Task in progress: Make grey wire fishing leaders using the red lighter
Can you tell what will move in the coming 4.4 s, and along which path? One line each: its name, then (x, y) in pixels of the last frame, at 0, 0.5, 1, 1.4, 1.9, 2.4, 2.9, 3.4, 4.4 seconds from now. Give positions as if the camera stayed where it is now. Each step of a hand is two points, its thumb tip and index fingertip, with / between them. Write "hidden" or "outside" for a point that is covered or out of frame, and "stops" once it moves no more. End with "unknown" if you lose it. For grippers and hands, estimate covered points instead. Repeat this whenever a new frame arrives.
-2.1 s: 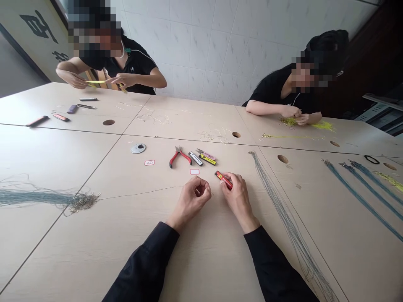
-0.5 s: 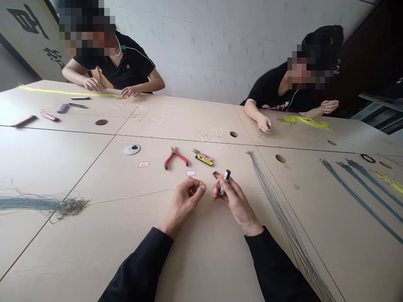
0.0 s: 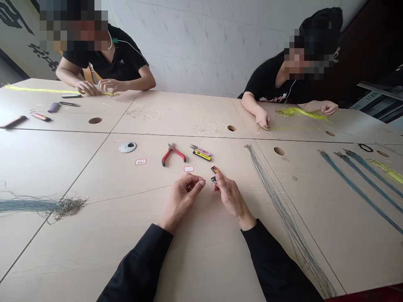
right hand: (216, 175)/(215, 190) (210, 181)/(212, 186) (216, 175)/(223, 194) (213, 177)/(223, 194) (220, 173)/(215, 188) (209, 182)/(212, 189) (209, 182)/(213, 189) (206, 184)/(203, 185) (207, 182)/(206, 187)

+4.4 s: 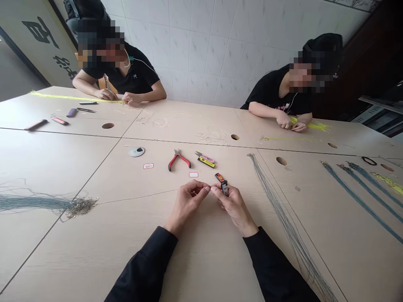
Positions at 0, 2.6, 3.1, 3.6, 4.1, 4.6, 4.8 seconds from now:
black and white lighter: (225, 188) hidden (239, 146) (114, 191) (105, 200) stops
left hand: (209, 187)/(209, 189) (196, 179)/(198, 180) (197, 185)/(203, 184) (200, 191)/(205, 185) stops

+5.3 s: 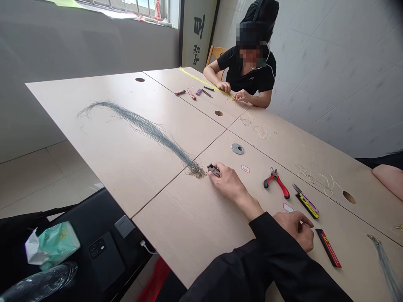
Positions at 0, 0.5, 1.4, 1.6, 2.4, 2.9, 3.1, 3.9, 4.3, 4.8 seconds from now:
black and white lighter: (214, 170) (216, 170) (242, 172) (276, 178) (349, 250) (348, 252) (343, 251) (350, 253) (353, 252) (346, 251)
grey wire leader: hidden hidden (189, 164) (219, 172) (261, 193) (277, 199) (274, 199) stops
right hand: (211, 173)/(212, 175) (211, 172)/(216, 176) (238, 174)/(240, 179) (267, 180)/(268, 183) (339, 241)/(326, 234) (341, 246)/(332, 235) (336, 245)/(328, 235) (342, 245)/(328, 236) (341, 246)/(329, 236) (337, 245)/(320, 237)

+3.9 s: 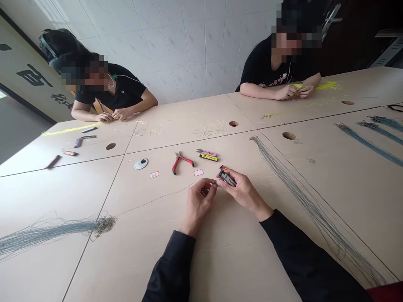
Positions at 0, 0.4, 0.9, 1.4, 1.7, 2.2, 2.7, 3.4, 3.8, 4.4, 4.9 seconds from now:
right hand: (219, 180)/(217, 178) (217, 182)/(217, 178) (216, 183)/(214, 183) (215, 182)/(219, 187) (215, 183)/(219, 188) (216, 183)/(217, 187) (216, 182)/(219, 187) (216, 182)/(219, 187) (216, 182)/(219, 187) (221, 174)/(223, 191) (221, 177)/(230, 191)

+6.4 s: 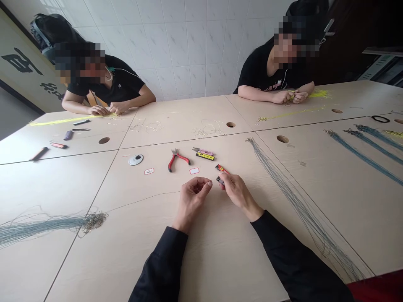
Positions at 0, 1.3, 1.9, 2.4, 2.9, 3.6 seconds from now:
right hand: (219, 172)/(224, 189) (217, 176)/(223, 190) (213, 179)/(219, 186) (213, 178)/(217, 185) (214, 178)/(216, 184) (215, 178)/(219, 185)

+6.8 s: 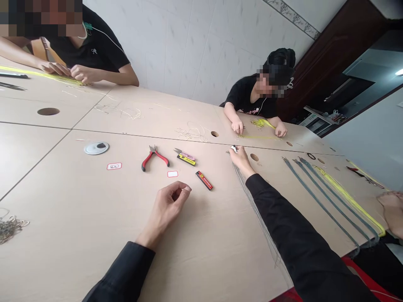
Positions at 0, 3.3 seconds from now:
black and white lighter: (234, 149) (201, 167)

